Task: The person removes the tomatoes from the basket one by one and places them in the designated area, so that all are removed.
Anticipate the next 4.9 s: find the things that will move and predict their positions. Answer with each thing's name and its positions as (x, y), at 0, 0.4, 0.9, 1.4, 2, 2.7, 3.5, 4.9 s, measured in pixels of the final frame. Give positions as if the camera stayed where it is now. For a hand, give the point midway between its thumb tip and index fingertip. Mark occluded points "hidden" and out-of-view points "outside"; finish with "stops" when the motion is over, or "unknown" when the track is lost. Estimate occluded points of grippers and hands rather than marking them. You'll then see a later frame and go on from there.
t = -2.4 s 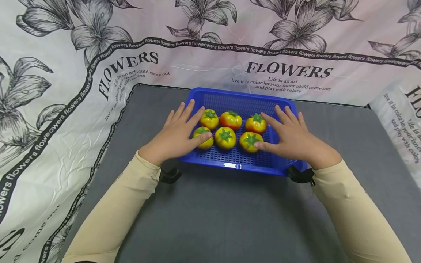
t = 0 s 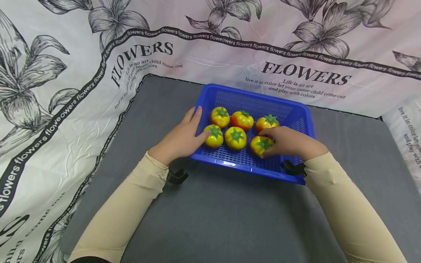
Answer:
yellow-red tomato: (262, 146) (264, 146) (268, 142) (277, 139) (293, 131) (316, 127) (336, 132) (326, 142)
right hand: (261, 146) (264, 146) (268, 141) (276, 138) (290, 131) (313, 126) (336, 131) (328, 140)

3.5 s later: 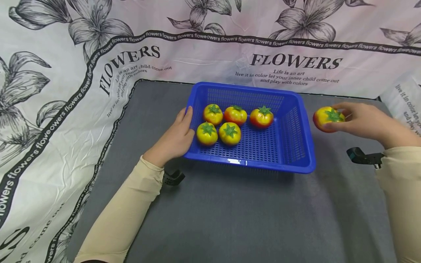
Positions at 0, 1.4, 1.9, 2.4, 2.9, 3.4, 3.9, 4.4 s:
yellow-red tomato: (328, 119) (320, 129) stops
right hand: (329, 117) (323, 127) (320, 126) (319, 124) (326, 126) (326, 120) (326, 110) (320, 102)

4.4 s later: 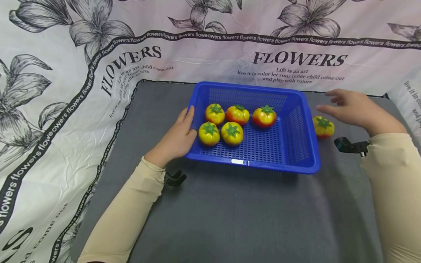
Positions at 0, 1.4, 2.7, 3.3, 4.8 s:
right hand: (324, 100) (285, 95) (265, 107) (265, 113) (266, 114)

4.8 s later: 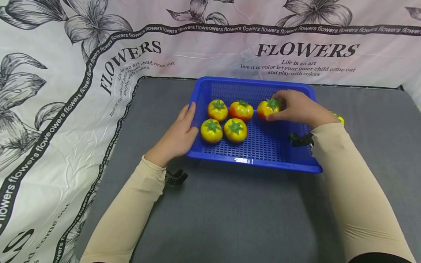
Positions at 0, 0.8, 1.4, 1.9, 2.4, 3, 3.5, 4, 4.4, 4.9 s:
red-yellow tomato: (270, 110) (276, 105) (284, 101) (294, 99) (312, 96) (335, 97) (353, 105) (364, 113) (367, 120) (363, 125)
right hand: (271, 110) (277, 103) (285, 99) (294, 96) (312, 94) (337, 95) (356, 103) (369, 111) (372, 117) (367, 123)

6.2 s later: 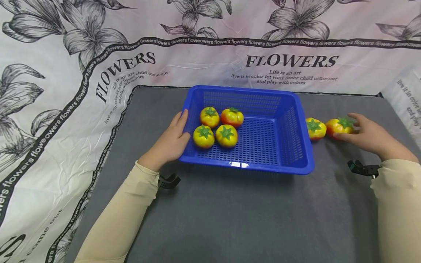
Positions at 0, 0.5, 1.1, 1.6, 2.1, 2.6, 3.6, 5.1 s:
right hand: (344, 122) (343, 120) (337, 112) (323, 107) (317, 102) (306, 99) (277, 104) (248, 109)

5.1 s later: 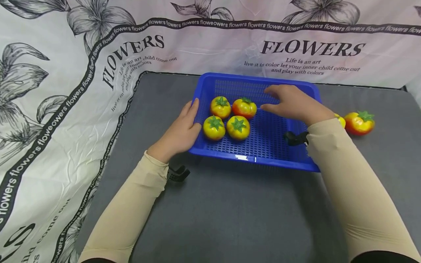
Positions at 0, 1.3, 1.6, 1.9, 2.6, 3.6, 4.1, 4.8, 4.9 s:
red-yellow tomato: (244, 108) (244, 108) (244, 108) (244, 109) (250, 106) (255, 102) (259, 97) (263, 99) (265, 98)
right hand: (263, 101) (250, 108) (249, 109) (249, 110) (256, 105) (262, 104) (266, 100) (269, 100) (270, 100)

